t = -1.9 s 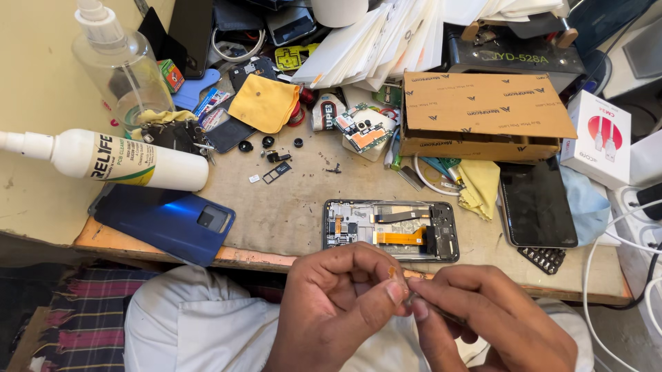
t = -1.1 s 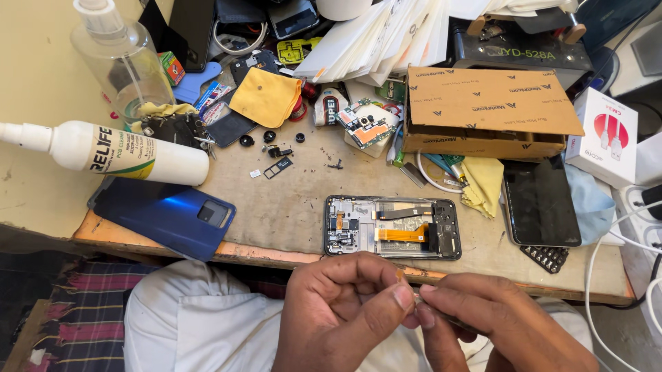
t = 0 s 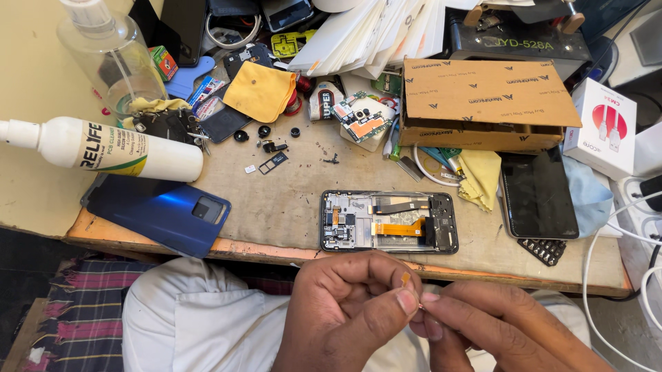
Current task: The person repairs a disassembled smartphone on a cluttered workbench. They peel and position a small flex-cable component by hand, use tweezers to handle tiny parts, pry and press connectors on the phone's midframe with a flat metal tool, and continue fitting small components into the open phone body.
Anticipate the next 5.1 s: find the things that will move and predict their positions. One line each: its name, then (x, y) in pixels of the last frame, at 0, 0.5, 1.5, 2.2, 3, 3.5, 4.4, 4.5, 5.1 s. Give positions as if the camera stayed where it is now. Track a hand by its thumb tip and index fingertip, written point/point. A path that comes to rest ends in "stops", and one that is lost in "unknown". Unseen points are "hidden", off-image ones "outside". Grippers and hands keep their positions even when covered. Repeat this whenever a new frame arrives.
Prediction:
small orange flex cable: (408, 281) (403, 297) outside outside (380, 344) (380, 355) (411, 327) (412, 327) (405, 315)
left hand: (405, 297)/(412, 306) (398, 315)/(400, 320) outside outside (376, 367)/(376, 358) outside/(377, 364) (414, 337)/(409, 333) (416, 338)/(408, 334) (413, 322)/(406, 319)
right hand: (430, 322)/(431, 294) (431, 343)/(432, 309) outside outside outside/(410, 353) outside/(407, 361) outside/(432, 342) outside/(430, 340) outside/(421, 329)

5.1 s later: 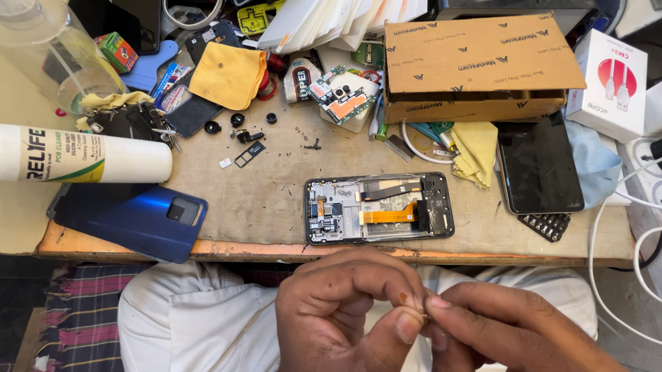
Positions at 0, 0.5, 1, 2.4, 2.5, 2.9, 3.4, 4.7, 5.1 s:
small orange flex cable: (407, 301) (376, 331) (330, 275) (227, 169) (214, 158) (188, 146) (153, 158) (132, 152) (109, 153)
pointed metal tweezers: hidden hidden hidden (168, 41) (156, 35) (142, 41) (2, 42) stops
flat metal pry tool: (399, 148) (399, 148) (399, 148) hidden hidden hidden hidden (328, 167) (308, 219)
left hand: (419, 311)/(409, 305) (389, 340)/(380, 325) (324, 282)/(324, 277) (215, 174)/(225, 172) (201, 161)/(216, 163) (180, 150)/(193, 156) (145, 164)/(158, 169) (120, 160)/(135, 167) (105, 159)/(104, 161)
right hand: (446, 370)/(431, 312) outside/(423, 344) (358, 280)/(355, 251) (322, 117)/(330, 106) (319, 111)/(329, 101) (325, 111)/(334, 103) (285, 120)/(299, 108) (182, 122)/(180, 119) (152, 171)/(148, 155)

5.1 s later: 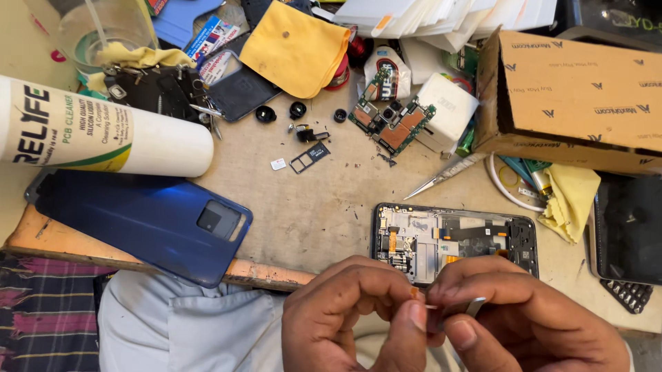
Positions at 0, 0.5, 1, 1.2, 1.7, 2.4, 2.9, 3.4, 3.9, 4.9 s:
small orange flex cable: (418, 297) (409, 326) hidden hidden hidden hidden hidden hidden hidden hidden
flat metal pry tool: (471, 307) (460, 323) (460, 355) (453, 355) (440, 355) hidden hidden hidden hidden hidden
left hand: (416, 305)/(408, 304) (420, 328)/(402, 322) (375, 347)/(387, 339) (357, 347)/(377, 342) (332, 340)/(358, 335) (316, 353)/(336, 350) (323, 367)/(329, 355) outside/(303, 365) outside/(295, 365) outside
right hand: (459, 320)/(455, 299) (457, 337)/(449, 301) outside/(435, 320) outside/(429, 319) outside/(409, 325) outside/(385, 337) outside/(388, 334) outside/(364, 347) outside/(356, 352) outside/(347, 361)

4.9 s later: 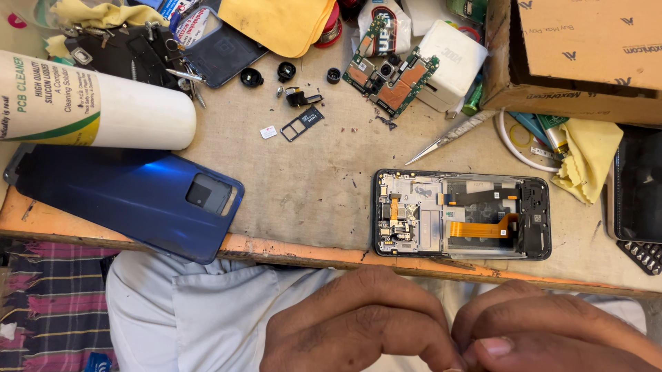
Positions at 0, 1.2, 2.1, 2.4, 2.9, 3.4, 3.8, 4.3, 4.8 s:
left hand: outside/(435, 358) outside outside outside outside outside outside outside outside
right hand: outside/(479, 339) (474, 343)/(460, 344) outside/(425, 363) outside/(435, 360) outside/(442, 366) outside/(424, 371) outside outside/(434, 371) outside

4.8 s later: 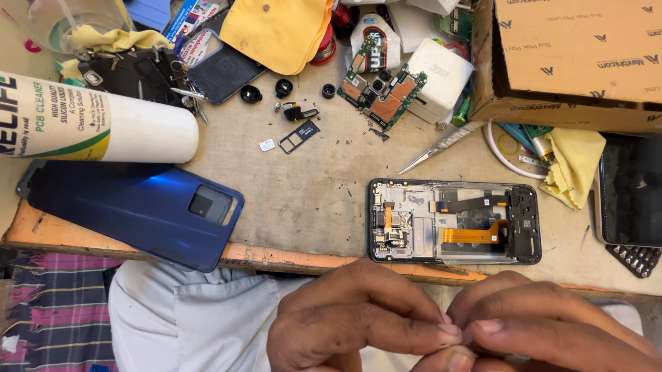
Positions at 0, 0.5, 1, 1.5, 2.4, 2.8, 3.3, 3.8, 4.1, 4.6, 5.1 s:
small orange flex cable: (445, 330) (437, 315) (429, 301) (449, 296) (447, 242) (444, 276) (462, 286) (448, 263) (465, 270) (497, 277) hidden
flat metal pry tool: hidden (475, 331) hidden hidden (466, 280) (455, 302) (466, 315) (544, 152) (536, 139) stops
left hand: (449, 359)/(438, 340) (450, 345)/(434, 325) (434, 329)/(424, 308) (444, 333)/(432, 308) (292, 207)/(297, 182) (413, 307)/(448, 299) (453, 303)/(451, 291) (437, 268)/(441, 270) (447, 270)/(448, 268) (465, 307)/(450, 281) (493, 369)/(478, 347)
right hand: outside/(475, 323) (472, 339)/(457, 300) (491, 313)/(479, 286) (468, 302)/(462, 288) (465, 252)/(462, 240) (459, 273)/(453, 265) (471, 292)/(463, 267) (582, 171)/(596, 147) (485, 288)/(480, 259) (525, 292)/(527, 276) (500, 357)/(504, 335)

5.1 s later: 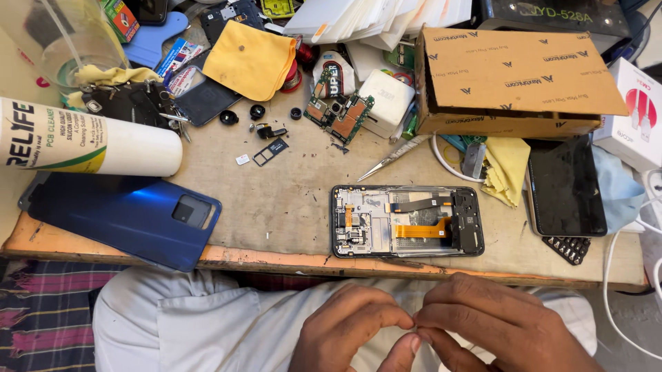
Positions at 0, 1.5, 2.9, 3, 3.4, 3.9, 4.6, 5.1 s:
small orange flex cable: hidden (409, 302) (398, 302) (398, 284) (393, 237) (395, 223) stops
left hand: (414, 342)/(402, 324) (403, 318)/(408, 288) (386, 305)/(382, 303) (381, 287)/(379, 278) (382, 240)/(373, 219) (388, 231)/(381, 209) stops
right hand: (428, 336)/(427, 314) (426, 304)/(420, 298) (404, 313)/(407, 295) (406, 294)/(407, 276) (408, 251)/(407, 232) (410, 236)/(408, 216) stops

